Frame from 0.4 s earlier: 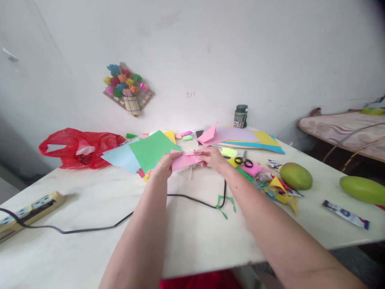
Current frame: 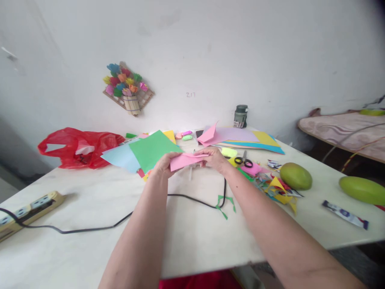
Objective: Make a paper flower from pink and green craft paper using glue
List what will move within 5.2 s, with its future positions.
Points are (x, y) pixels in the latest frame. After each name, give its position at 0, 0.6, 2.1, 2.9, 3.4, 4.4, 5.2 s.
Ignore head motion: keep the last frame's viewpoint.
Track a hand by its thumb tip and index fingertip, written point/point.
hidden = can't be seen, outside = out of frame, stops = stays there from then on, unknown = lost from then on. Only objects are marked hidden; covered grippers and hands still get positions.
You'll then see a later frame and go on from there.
folded pink paper piece: (186, 161) (190, 149) (179, 153) (178, 154) (178, 152) (180, 146) (170, 145)
right hand: (199, 159)/(193, 156) (201, 152)/(200, 149) (194, 157)/(191, 160) (194, 161)/(186, 156) (195, 159)/(187, 155) (190, 157)/(187, 157) (208, 160)/(207, 156)

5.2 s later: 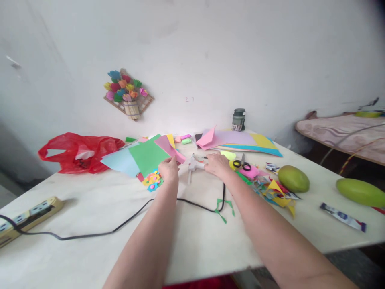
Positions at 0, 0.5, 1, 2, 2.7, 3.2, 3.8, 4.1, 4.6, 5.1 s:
folded pink paper piece: (170, 149) (171, 151) (175, 152) (184, 154) (186, 155) (182, 155) (182, 154) (185, 155) (183, 154) (187, 155)
white corded hot glue gun: (195, 165) (197, 161) (201, 149) (201, 151) (202, 150) (202, 151) (202, 151) (203, 150) stops
right hand: (207, 164)/(206, 159) (204, 166)/(203, 160) (200, 159)/(202, 159) (199, 159)/(201, 155) (199, 158)/(202, 155) (199, 160)/(201, 158) (200, 161)/(203, 162) (200, 159)/(203, 160) (202, 162)/(207, 163) (202, 158)/(207, 160)

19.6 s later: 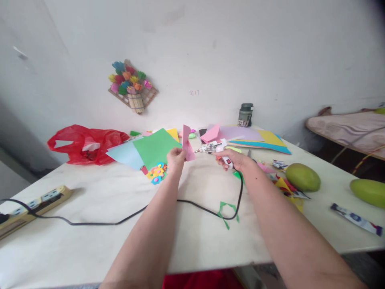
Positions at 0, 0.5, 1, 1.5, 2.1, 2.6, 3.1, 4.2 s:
folded pink paper piece: (188, 144) (190, 145) (184, 143) (186, 143) (186, 143) (182, 143) (180, 136) (195, 139)
white corded hot glue gun: (217, 147) (215, 148) (216, 148) (215, 148) (214, 150) (218, 149) (208, 153) (198, 166)
left hand: (187, 150)/(184, 152) (188, 150)/(185, 152) (185, 150)/(182, 152) (186, 150)/(183, 152) (186, 150)/(183, 152) (184, 149)/(181, 151) (182, 144)/(180, 148) (196, 151)/(195, 154)
right hand: (213, 155)/(217, 158) (212, 156)/(215, 158) (212, 157)/(216, 161) (212, 157)/(215, 160) (209, 158)/(213, 162) (216, 158)/(219, 161) (208, 159)/(207, 155) (203, 143)/(197, 149)

